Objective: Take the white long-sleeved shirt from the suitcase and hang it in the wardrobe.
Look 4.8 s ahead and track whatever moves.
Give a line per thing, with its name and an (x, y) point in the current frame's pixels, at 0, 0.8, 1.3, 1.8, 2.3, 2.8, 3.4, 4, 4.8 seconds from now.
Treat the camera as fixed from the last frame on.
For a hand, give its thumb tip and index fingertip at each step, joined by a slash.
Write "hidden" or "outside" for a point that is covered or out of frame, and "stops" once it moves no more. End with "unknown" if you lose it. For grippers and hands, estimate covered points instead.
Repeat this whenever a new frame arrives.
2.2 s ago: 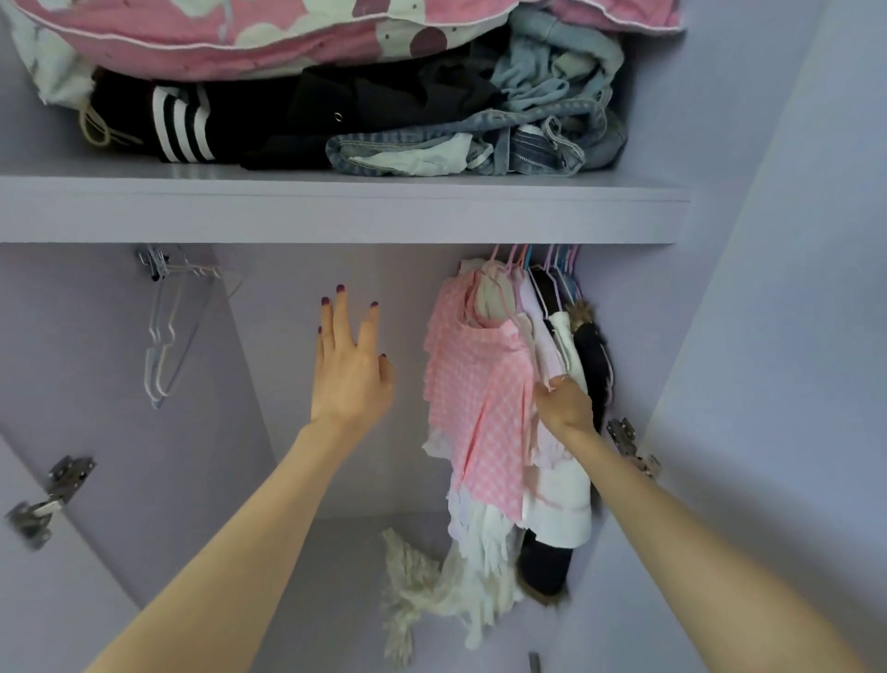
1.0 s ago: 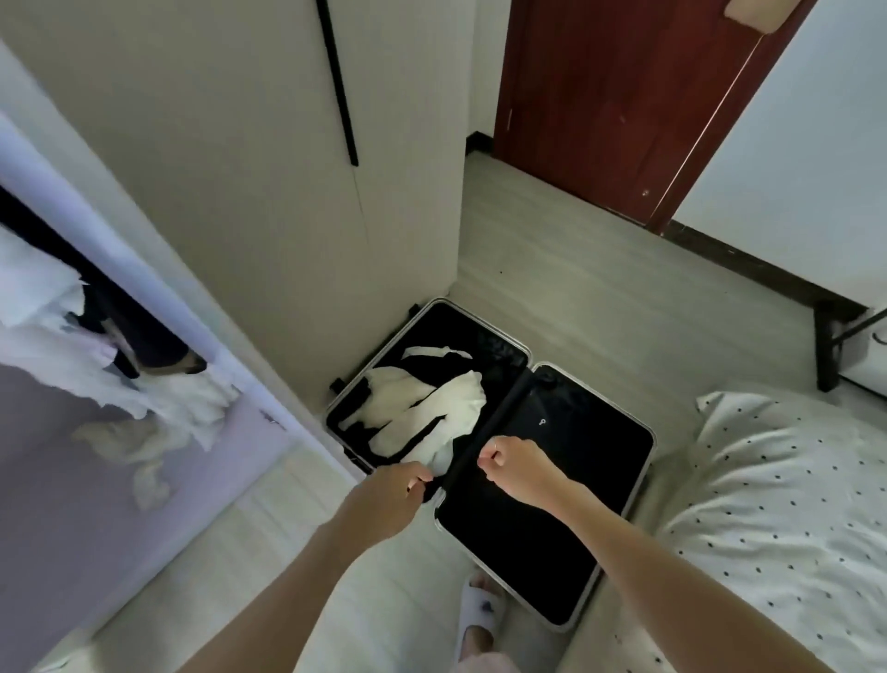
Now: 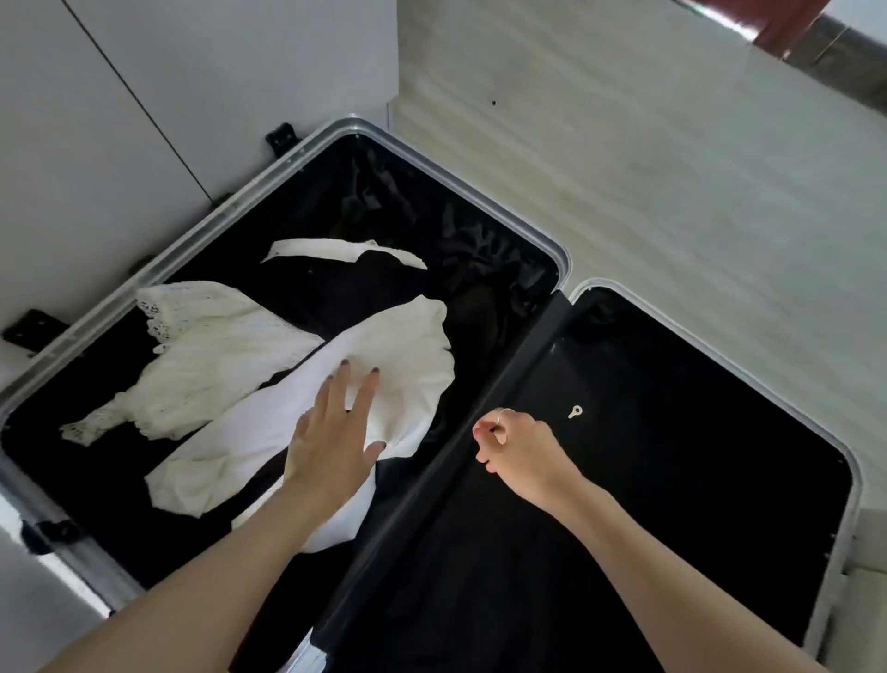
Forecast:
white long-sleeved shirt: (326, 402) (359, 443) (343, 385) hidden hidden hidden hidden hidden hidden
left hand: (384, 435)/(371, 364) (390, 395)/(374, 406) (339, 275)/(346, 311) unknown
right hand: (477, 424)/(471, 425) (492, 418)/(485, 425) (615, 446)/(587, 445) unknown

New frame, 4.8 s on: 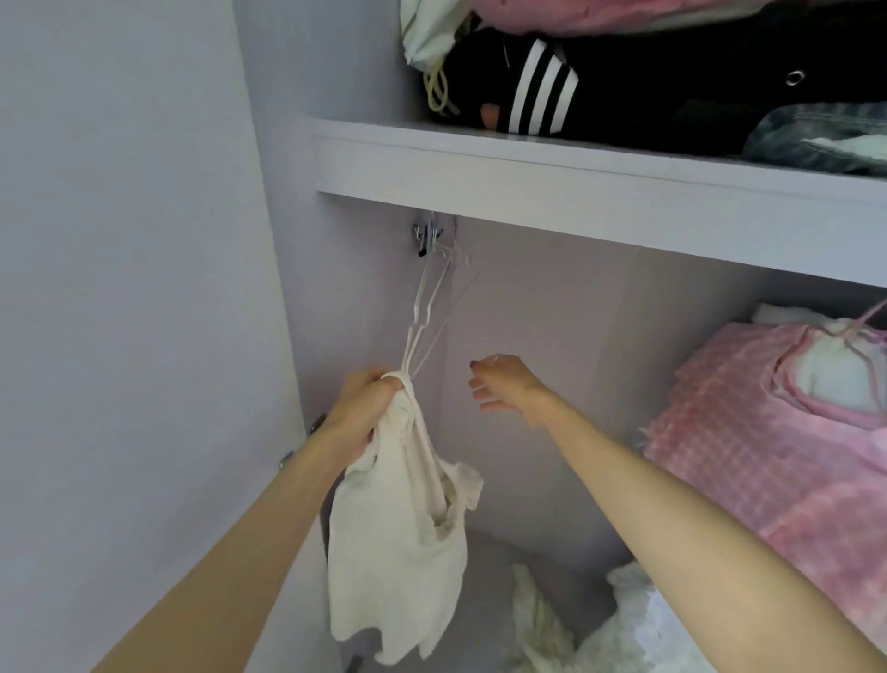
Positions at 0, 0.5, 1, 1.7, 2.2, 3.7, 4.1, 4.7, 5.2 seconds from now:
white long-sleeved shirt: (399, 527) (373, 506) (388, 512) (411, 572) (406, 606) (460, 556) (465, 549) (449, 566) (435, 538)
white wire hanger: hidden (441, 315) (486, 322) (534, 488) (560, 521) (564, 587) (536, 501) (512, 452) (490, 426)
left hand: (395, 385)/(404, 388) (366, 371)/(377, 370) (379, 377)/(389, 379) (405, 450)/(407, 447) (406, 448)/(409, 459) (497, 394)/(503, 389) (505, 461)/(512, 435) (461, 416)/(470, 416) (440, 382)/(461, 383)
right hand: (471, 365)/(468, 374) (433, 285)/(427, 289) (496, 310)/(484, 290) (563, 443)/(548, 470) (585, 471)/(608, 510) (609, 498)/(609, 542) (563, 437)/(538, 480) (550, 544)/(553, 542) (478, 513)/(480, 494)

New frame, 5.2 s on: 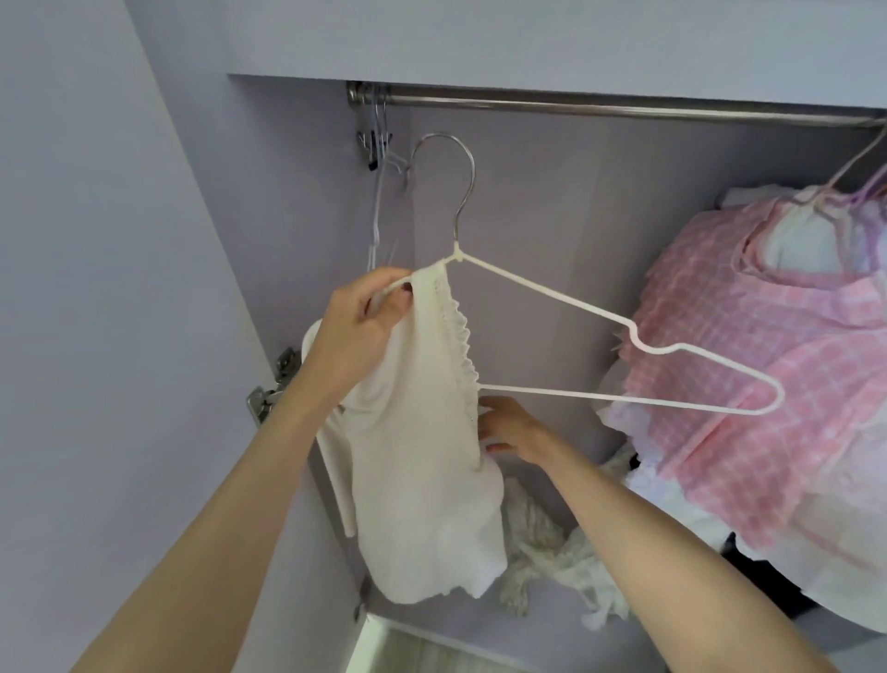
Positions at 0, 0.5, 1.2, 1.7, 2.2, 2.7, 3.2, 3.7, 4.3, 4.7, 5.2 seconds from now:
white long-sleeved shirt: (423, 451) (410, 450) (486, 417) (483, 468) (494, 469) (495, 488) (491, 440) (536, 438) (516, 449) (502, 453) (501, 451)
white wire hanger: (464, 326) (455, 316) (476, 328) (479, 361) (483, 381) (489, 385) (493, 360) (604, 319) (527, 331) (482, 320) (481, 312)
left hand: (406, 288)/(427, 282) (404, 284)/(428, 279) (428, 321)/(441, 321) (439, 331)/(434, 350) (440, 353)/(436, 357) (453, 360)/(449, 365) (454, 345)/(456, 351) (359, 349)/(368, 353) (438, 332)/(444, 342) (400, 330)/(409, 338) (398, 326)/(409, 332)
right hand: (464, 426)/(464, 409) (455, 421)/(455, 428) (639, 392)/(634, 394) (628, 391)/(623, 397) (604, 392)/(609, 403) (545, 379)/(542, 374) (552, 372)/(569, 390) (654, 341)/(673, 363) (611, 340)/(627, 365) (713, 350)/(679, 396) (716, 340)/(692, 354)

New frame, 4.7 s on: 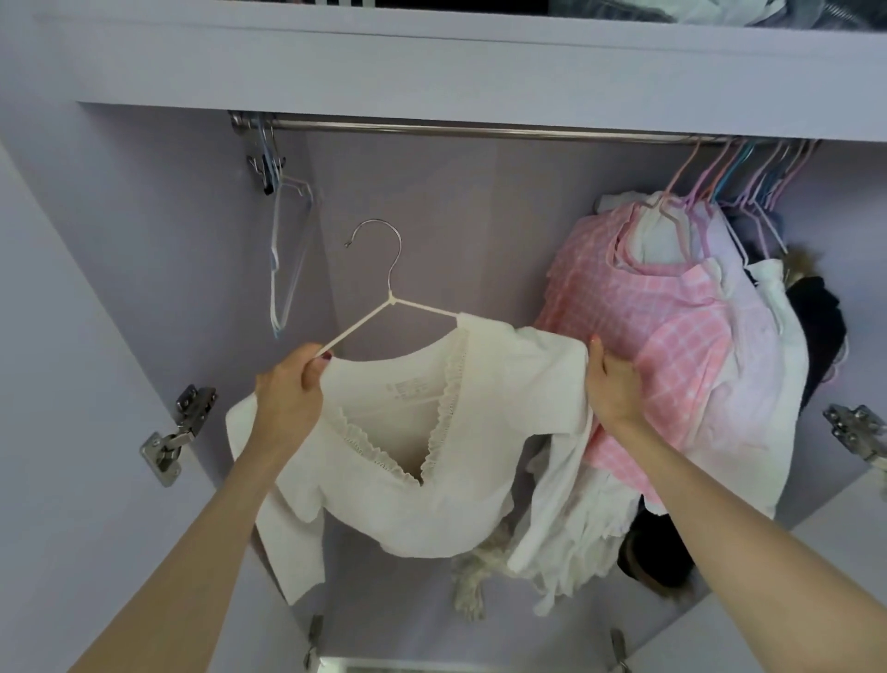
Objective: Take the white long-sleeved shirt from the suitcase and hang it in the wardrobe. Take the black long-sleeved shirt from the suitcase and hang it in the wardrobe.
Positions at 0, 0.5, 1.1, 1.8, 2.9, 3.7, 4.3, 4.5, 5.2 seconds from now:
white long-sleeved shirt: (423, 458) (423, 456) (473, 459) (640, 366) (619, 366) (750, 305) stops
white wire hanger: (395, 333) (393, 326) (463, 338) (639, 197) (643, 199) hidden hidden hidden hidden
left hand: (312, 352)/(323, 359) (309, 349)/(322, 353) (369, 361)/(377, 331) (478, 187)/(520, 87) (491, 302)/(520, 236) outside outside outside outside
right hand: (599, 337)/(578, 381) (600, 328)/(584, 343) (554, 366)/(575, 383) (662, 280)/(656, 293) (665, 316)/(675, 319) outside outside outside outside

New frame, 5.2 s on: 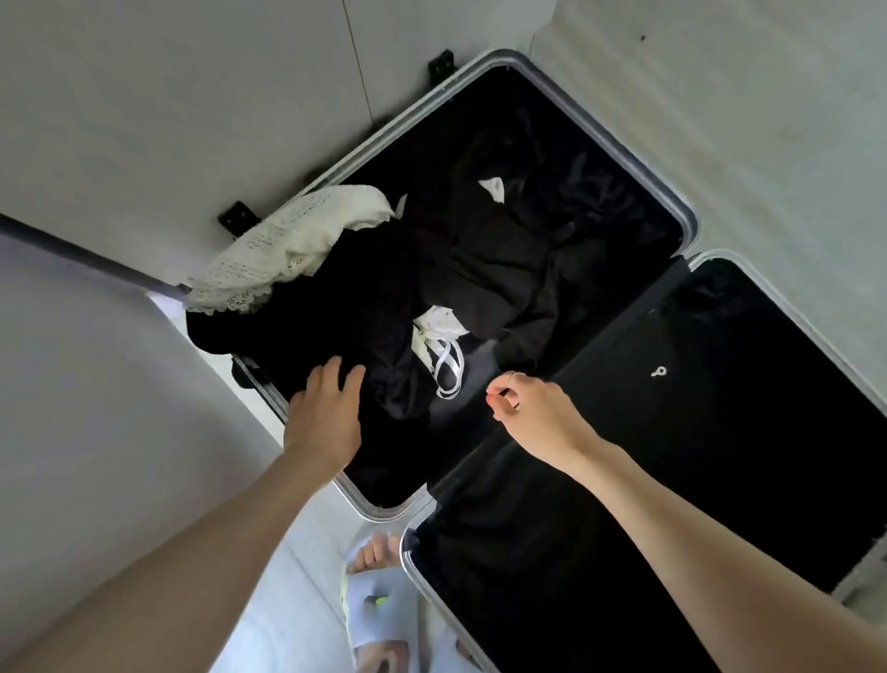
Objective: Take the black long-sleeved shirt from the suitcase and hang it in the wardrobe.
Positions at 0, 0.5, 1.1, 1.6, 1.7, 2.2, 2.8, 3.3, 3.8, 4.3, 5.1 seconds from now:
left hand: (349, 415)/(357, 356) (383, 352)/(382, 345) (317, 184)/(328, 215) unknown
right hand: (491, 392)/(485, 392) (475, 375)/(469, 380) (585, 287)/(564, 308) unknown

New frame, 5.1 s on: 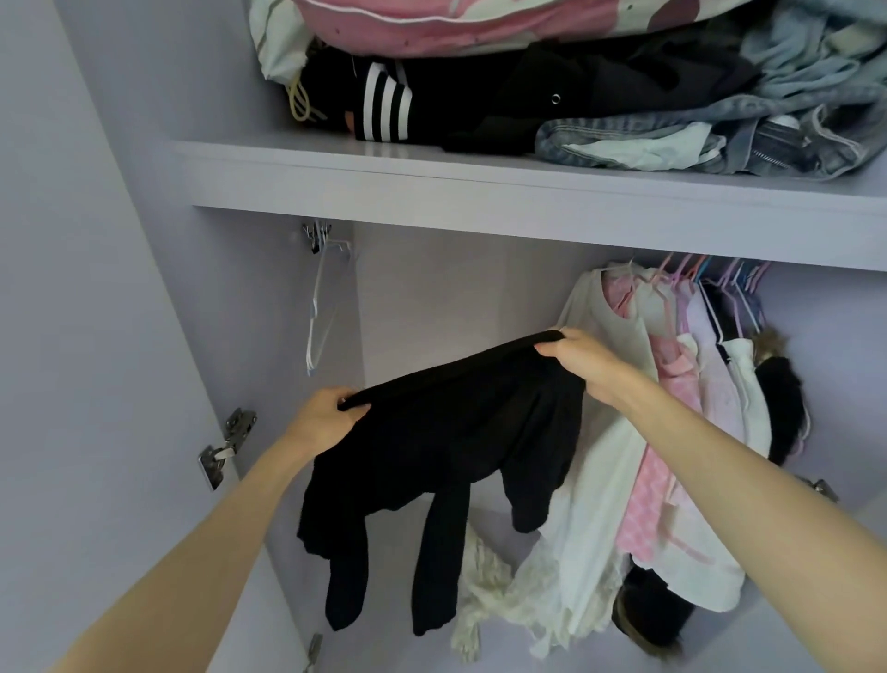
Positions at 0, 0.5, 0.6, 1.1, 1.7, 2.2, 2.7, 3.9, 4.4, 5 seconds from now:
black long-sleeved shirt: (437, 437) (437, 477) (431, 459) (455, 446) (475, 485) (401, 481) (292, 508) (293, 467) (322, 530) (361, 587)
white wire hanger: hidden hidden hidden hidden hidden hidden hidden (370, 288) (437, 336) (460, 463)
left hand: (369, 401)/(371, 410) (428, 358)/(436, 357) (430, 349)/(437, 347) (426, 399)/(437, 400) (383, 363)/(390, 359) (303, 384)/(308, 378) (248, 365)/(253, 359) (251, 362)/(262, 353) (298, 386)/(302, 383) (321, 446)/(317, 454)
right hand: (533, 344)/(526, 341) (440, 425)/(443, 416) (448, 402)/(443, 407) (470, 322)/(463, 337) (537, 368)/(524, 360) (510, 389)/(496, 392) (351, 369)/(351, 371) (376, 280)/(366, 270) (438, 332)/(444, 355) (475, 404)/(461, 433)

